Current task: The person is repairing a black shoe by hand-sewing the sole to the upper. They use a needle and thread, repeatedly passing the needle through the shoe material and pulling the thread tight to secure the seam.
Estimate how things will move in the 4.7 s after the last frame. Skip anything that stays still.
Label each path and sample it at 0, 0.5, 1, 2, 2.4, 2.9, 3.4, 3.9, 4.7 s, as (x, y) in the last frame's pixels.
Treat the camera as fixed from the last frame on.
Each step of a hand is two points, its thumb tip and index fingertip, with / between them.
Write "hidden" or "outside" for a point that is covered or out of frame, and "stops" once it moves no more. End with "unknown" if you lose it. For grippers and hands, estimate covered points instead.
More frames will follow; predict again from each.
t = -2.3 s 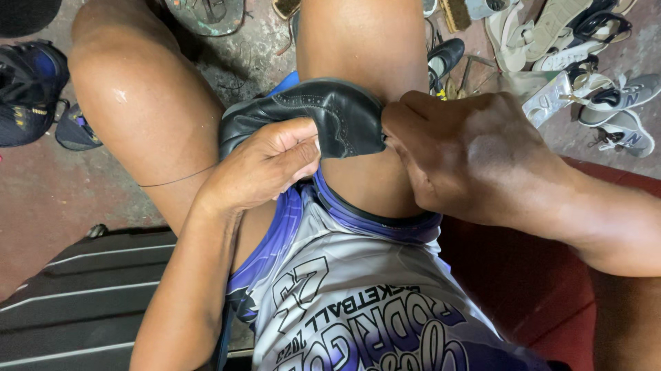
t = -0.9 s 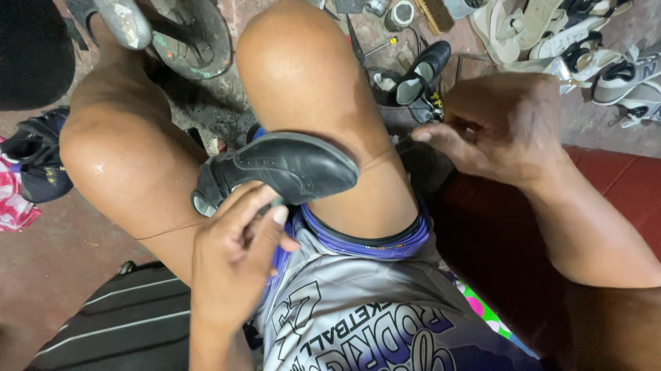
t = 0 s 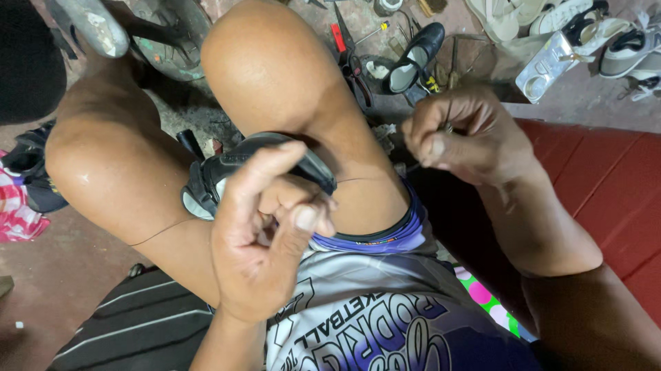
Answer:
black leather strap shoe: (248, 160) (254, 185) (245, 186) (270, 185) (264, 176) (257, 182) stops
wooden-handled sewing awl: (448, 129) (411, 172) (398, 177) (375, 187) (370, 159) (362, 167) (358, 164) (389, 174) (381, 168)
black sewing thread: (356, 179) (173, 239) (358, 200) (389, 186) (389, 158) (351, 166) (144, 255) (343, 155) (337, 186)
left hand: (313, 209)/(297, 150) (385, 221)/(359, 134) (380, 213)/(330, 114) (262, 221)/(242, 217) (261, 224)/(234, 219) (201, 250)/(184, 302) (211, 232)/(199, 227) (249, 201)/(235, 227) (254, 206)/(245, 201)
right hand: (429, 152)/(432, 164) (371, 201)/(374, 194) unknown

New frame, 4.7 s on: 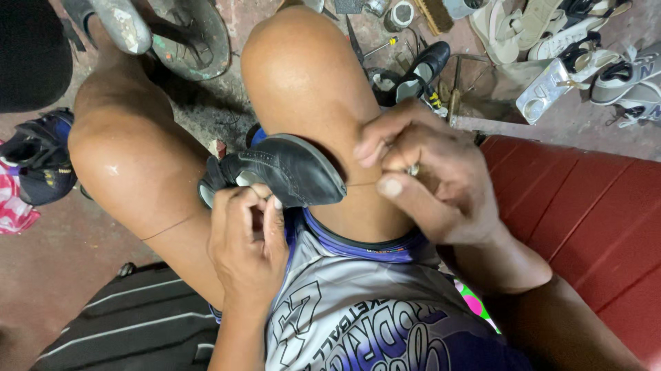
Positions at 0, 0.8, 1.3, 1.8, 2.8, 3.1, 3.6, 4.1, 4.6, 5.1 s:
black leather strap shoe: (277, 172) (275, 182) (280, 178) (282, 177) (271, 171) (273, 169) (264, 162) (275, 164) stops
wooden-handled sewing awl: (411, 169) (364, 162) (378, 136) (426, 145) (350, 187) (353, 181) (352, 177) (402, 181) (426, 156) (434, 157)
black sewing thread: (362, 184) (337, 135) (342, 164) (253, 168) (251, 165) (266, 162) (281, 158) (173, 238) (233, 220) (382, 121)
left hand: (273, 200)/(265, 194) (269, 212)/(256, 232) (271, 211)/(246, 199) (315, 209)/(271, 133) (323, 205)/(280, 147) (331, 192)/(293, 138) (338, 189)/(309, 141) (258, 213)/(259, 194) (222, 252)/(197, 246) (174, 282)/(194, 279)
right hand: (363, 185)/(374, 182) (334, 164)/(350, 175) (381, 126)/(380, 150) (435, 125)/(394, 138) (384, 203)/(354, 181) (387, 189)/(361, 172) (374, 186)/(360, 174) (377, 177)/(374, 176) (396, 168)/(391, 159) (411, 167)/(396, 157)

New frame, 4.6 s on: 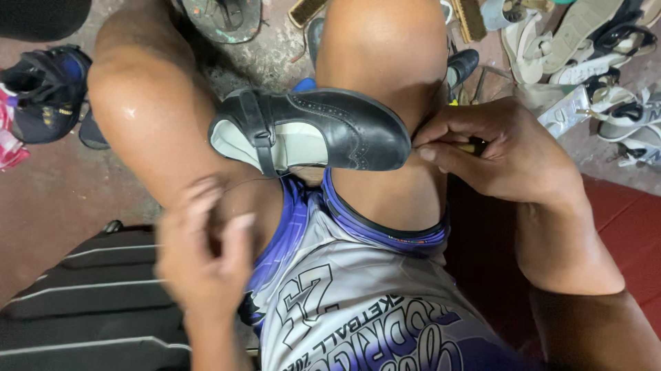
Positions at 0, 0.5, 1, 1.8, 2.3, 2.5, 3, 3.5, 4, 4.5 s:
black leather strap shoe: (308, 130) (306, 129) (295, 124) (298, 123) (304, 125) (303, 128) (305, 132) (320, 136) (326, 130) (325, 133)
wooden-handled sewing awl: (460, 146) (467, 149) (397, 148) (382, 162) (402, 162) (399, 162) (457, 146) (466, 171) (465, 168) (465, 165)
black sewing thread: (248, 181) (427, 101) (192, 196) (178, 204) (416, 100) (409, 99) (407, 157) (411, 150) (411, 181) (403, 196)
left hand: (230, 213)/(207, 201) (183, 229)/(203, 231) (312, 147)/(326, 147) (321, 152)/(316, 173) (313, 160)/(306, 178) (311, 162)/(310, 178) (310, 159)/(316, 145) (425, 195)/(424, 173) (390, 174)/(387, 161) (402, 188)/(416, 127)
right hand: (426, 155)/(422, 144) (440, 157)/(427, 144) (425, 164)/(425, 139) (388, 165)/(394, 155) (416, 163)/(417, 150) (406, 168)/(411, 146) (418, 169)/(489, 150) (424, 196)/(486, 174) (430, 222)/(454, 173) (432, 185)/(442, 180)

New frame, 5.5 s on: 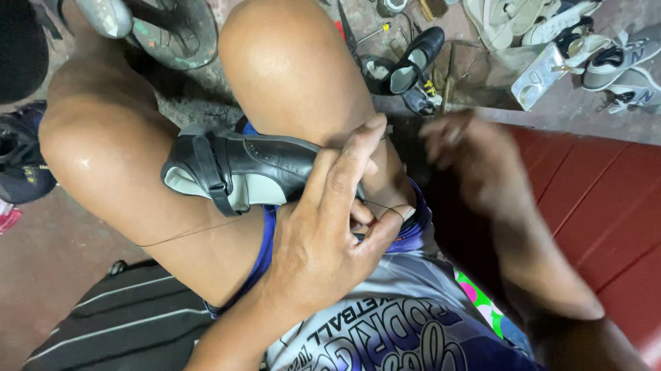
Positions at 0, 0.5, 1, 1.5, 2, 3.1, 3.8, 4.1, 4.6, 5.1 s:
black leather strap shoe: (258, 170) (263, 166) (248, 169) (271, 148) (267, 154) (263, 147) (255, 140) (264, 140) (268, 144) (270, 146)
wooden-handled sewing awl: hidden hidden (377, 207) (399, 162) (387, 159) (366, 164) (357, 157) (360, 151) (371, 153) (366, 174)
black sewing thread: (384, 208) (396, 208) (351, 110) (177, 239) (173, 210) (364, 98) (373, 93) (225, 158) (245, 136) (246, 187)
left hand: (400, 212)/(372, 119) (405, 208)/(374, 115) (316, 230)/(314, 188) (266, 229)/(234, 238) (29, 269)/(49, 276) (248, 178)/(236, 212) (264, 177)/(239, 194) (280, 183)/(252, 169) (336, 182)/(256, 91) (328, 191)/(250, 108)
right hand: (464, 131)/(449, 122) (414, 195)/(399, 173) (337, 221)/(358, 165) (348, 184)/(356, 120) (340, 184)/(348, 125) (318, 210)/(331, 115) (315, 179)/(319, 135) (318, 175)/(323, 130) (350, 187)/(345, 134) (390, 183)/(368, 162)

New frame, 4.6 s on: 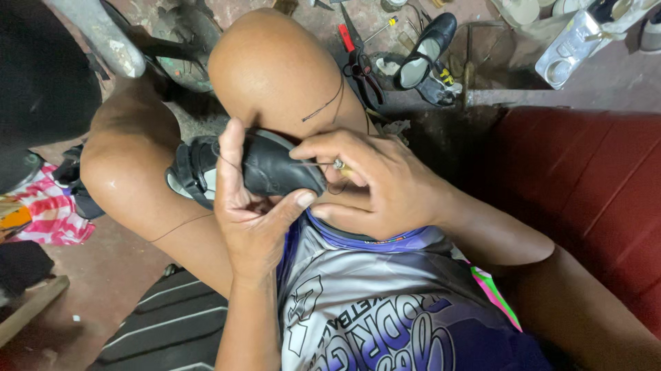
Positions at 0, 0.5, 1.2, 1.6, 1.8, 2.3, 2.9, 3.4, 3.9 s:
black leather strap shoe: (250, 167) (256, 167) (254, 167) (242, 161) (239, 161) (244, 174) (255, 168) (238, 183) (252, 169)
wooden-handled sewing awl: (340, 166) (338, 185) (332, 179) (345, 176) (352, 175) (369, 171) (397, 159) (356, 177) (317, 181)
black sewing thread: (229, 163) (237, 205) (242, 205) (243, 201) (242, 200) (186, 235) (246, 230) (165, 259) (175, 251)
left hand: (313, 195)/(238, 122) (310, 203)/(239, 136) (316, 199)/(261, 144) (324, 189)/(275, 137) (318, 185)/(269, 132) (126, 276)/(141, 281) (235, 243)/(221, 244) (239, 208)/(248, 200) (274, 190)/(283, 196)
right hand: (324, 198)/(311, 151) (365, 191)/(337, 174) (378, 199)/(339, 174) (356, 186)/(334, 166) (344, 187)/(332, 168) (347, 173)/(342, 166) (375, 170)/(362, 159) (361, 182)/(344, 172) (343, 180)/(334, 174)

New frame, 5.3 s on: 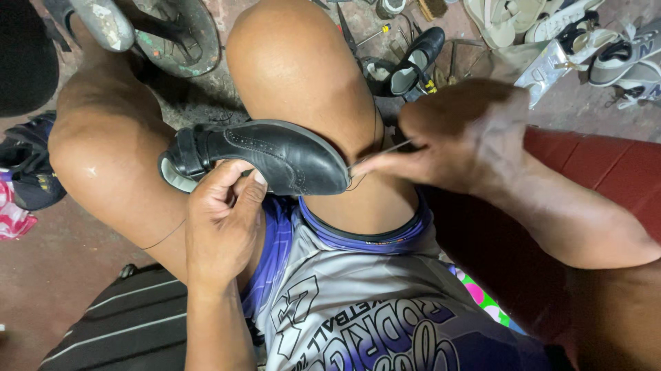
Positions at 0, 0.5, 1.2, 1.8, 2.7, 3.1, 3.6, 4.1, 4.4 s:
black leather strap shoe: (258, 157) (260, 163) (269, 169) (256, 198) (277, 149) (284, 135) (275, 176) (273, 163) (270, 163)
wooden-handled sewing awl: (403, 144) (443, 157) (382, 197) (452, 192) (417, 170) (405, 162) (386, 184) (384, 154) (388, 159)
black sewing thread: (356, 177) (379, 170) (166, 250) (187, 259) (369, 187) (387, 164) (361, 134) (171, 252) (167, 255)
left hand: (267, 176)/(268, 173) (365, 212)/(345, 182) (302, 156)/(302, 118) (401, 227)/(402, 111) (396, 190)/(332, 80) (399, 173)/(343, 65) (259, 219)/(249, 197) (268, 207)/(253, 195) (269, 204)/(260, 198)
right hand: (369, 174)/(438, 142) (409, 192)/(466, 158) (348, 212)/(363, 187) (405, 195)/(415, 182) outside (410, 157)/(395, 134) (354, 231)/(355, 164) (344, 190)/(343, 133) (343, 193)/(342, 133)

